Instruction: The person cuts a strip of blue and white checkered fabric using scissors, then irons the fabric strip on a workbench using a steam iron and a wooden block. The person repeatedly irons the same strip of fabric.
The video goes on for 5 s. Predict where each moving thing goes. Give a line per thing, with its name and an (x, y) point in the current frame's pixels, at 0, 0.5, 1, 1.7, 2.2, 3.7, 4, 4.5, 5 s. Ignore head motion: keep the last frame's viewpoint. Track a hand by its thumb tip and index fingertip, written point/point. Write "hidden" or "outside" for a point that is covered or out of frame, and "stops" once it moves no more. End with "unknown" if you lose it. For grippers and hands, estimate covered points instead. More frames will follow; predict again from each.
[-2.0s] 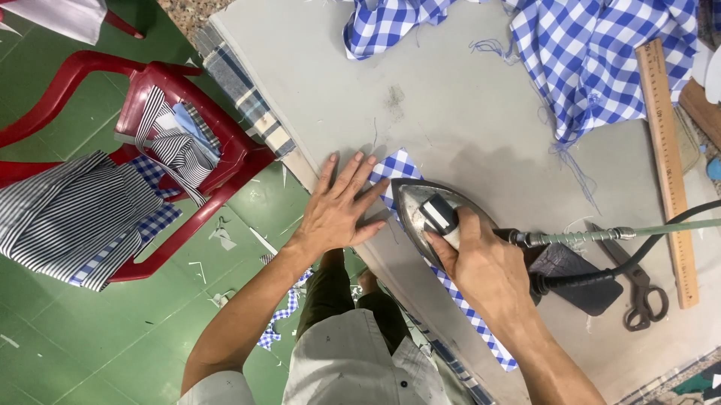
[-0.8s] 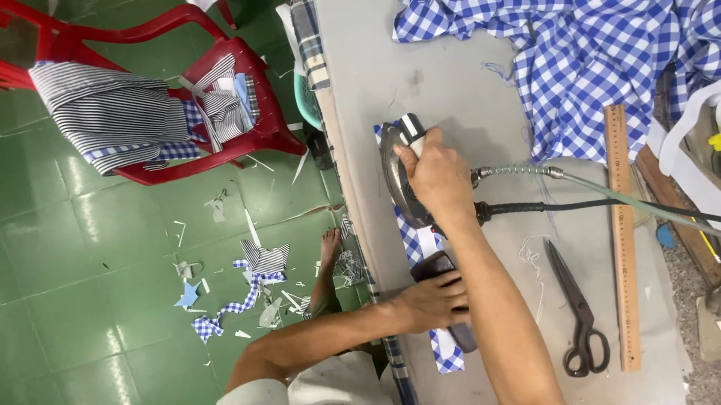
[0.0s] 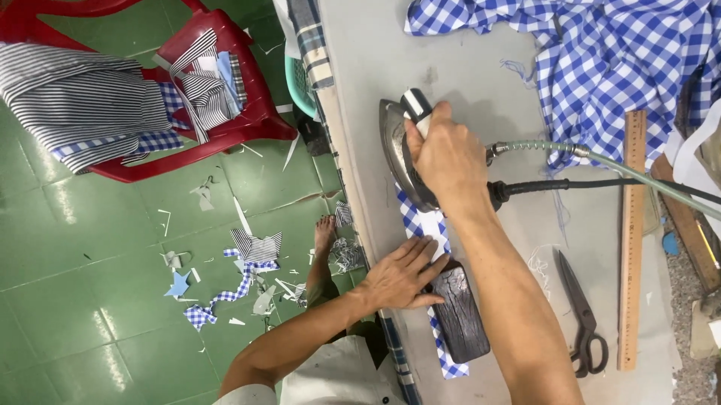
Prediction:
metal steam iron: (419, 155) (421, 164) (421, 162) (421, 162) (421, 162) (428, 155) (503, 152) (464, 253) (455, 255)
dark wooden block: (457, 312) (457, 312) (457, 312) (459, 314) (457, 310) (446, 280) (434, 221) (404, 138) (405, 139)
left hand: (445, 303)/(448, 257) (432, 236)/(413, 238) (436, 222)/(419, 225) (465, 294)/(442, 288) (459, 309)/(486, 317) (444, 297)/(469, 290) (418, 228)/(458, 223) (390, 148)/(430, 147) (388, 142)/(431, 141)
right hand: (407, 126)/(436, 123) (410, 131)/(439, 134) (410, 130)/(439, 136) (409, 132)/(440, 133) (406, 129)/(442, 134) (408, 135)/(434, 132) (471, 148)/(500, 145) (445, 255)/(471, 254) (438, 303)/(478, 265)

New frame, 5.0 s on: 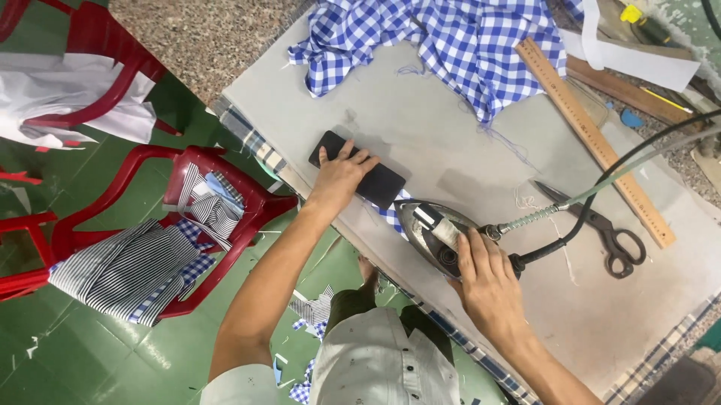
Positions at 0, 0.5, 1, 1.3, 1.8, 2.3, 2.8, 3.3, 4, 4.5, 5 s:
metal steam iron: (442, 235) (441, 240) (449, 245) (449, 247) (452, 254) (458, 255) (459, 248) (445, 231) (501, 294) (537, 325) (529, 313)
dark wooden block: (357, 170) (359, 168) (361, 163) (361, 163) (361, 163) (361, 163) (361, 163) (352, 155) (405, 202) (438, 238) (387, 189)
left hand: (347, 179)/(378, 160) (352, 179)/(378, 158) (477, 313)/(469, 312) (540, 353)/(510, 313) (536, 349)/(509, 311) (532, 343)/(510, 311) (399, 253)/(404, 236) (344, 176)/(376, 153) (400, 220)/(428, 201) (431, 254)/(460, 239) (381, 198)/(408, 180)
right hand: (453, 279)/(460, 234) (426, 235)/(440, 210) (428, 220)/(447, 211) (426, 223)/(447, 212) (432, 231)/(446, 219) (430, 233)/(451, 224) (436, 236)/(456, 223) (427, 231)/(453, 226) (479, 288)/(501, 281) (518, 324)/(532, 311) (508, 313)/(530, 316)

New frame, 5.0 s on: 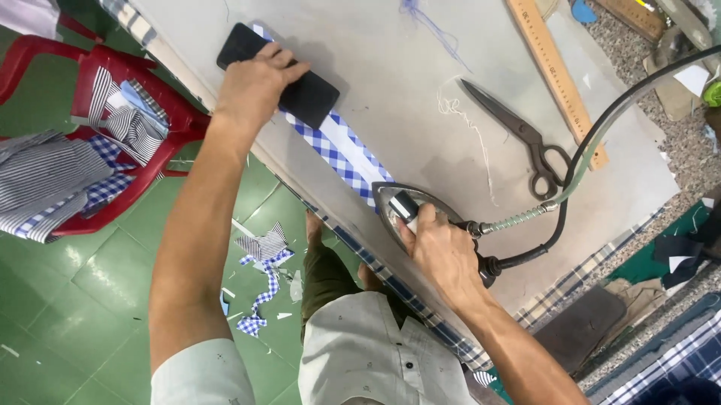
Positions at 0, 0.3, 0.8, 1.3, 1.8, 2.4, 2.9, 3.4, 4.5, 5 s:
metal steam iron: (422, 224) (414, 220) (412, 232) (410, 235) (409, 238) (411, 232) (410, 230) (410, 238) (358, 176) (359, 167)
dark wooden block: (278, 75) (278, 76) (303, 106) (305, 104) (307, 104) (267, 58) (248, 24) (229, 125) (430, 263) (432, 246)
left hand: (269, 86)/(304, 65) (271, 93)/(308, 67) (299, 115)/(330, 101) (300, 114)/(332, 96) (301, 115)/(331, 99) (261, 72)/(290, 42) (255, 58)/(271, 2) (239, 129)/(216, 101) (430, 284)/(455, 265) (434, 276)/(462, 250)
right hand: (398, 222)/(424, 228) (393, 214)/(422, 217) (394, 224)/(419, 222) (395, 225)/(418, 222) (393, 227)/(418, 223) (393, 223)/(419, 220) (388, 229)/(417, 223) (390, 232)/(410, 221) (332, 166)/(358, 149) (330, 154)/(365, 148)

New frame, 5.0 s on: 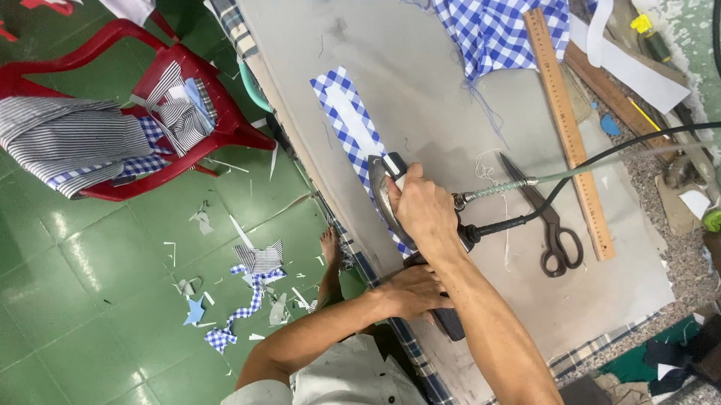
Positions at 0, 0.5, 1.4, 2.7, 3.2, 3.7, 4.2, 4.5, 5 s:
metal steam iron: (403, 200) (392, 189) (369, 154) (356, 124) (358, 122) (356, 122) (354, 123) (353, 123) (356, 81)
dark wooden block: (440, 295) (441, 293) (418, 250) (410, 210) (407, 213) (405, 211) (405, 212) (404, 213) (397, 195)
left hand: (436, 325)/(469, 305) (437, 330)/(470, 305) (417, 286)/(446, 257) (402, 232)/(434, 206) (395, 231)/(428, 209) (391, 232)/(427, 210) (392, 231)/(428, 209) (391, 232)/(426, 208) (393, 206)/(417, 194)
right hand: (383, 182)/(411, 186) (373, 168)/(401, 168) (351, 125)/(379, 131) (332, 88)/(361, 83) (337, 84)/(363, 81) (334, 85)/(362, 81) (333, 83)/(360, 82) (329, 85)/(358, 87) (332, 62)/(361, 64)

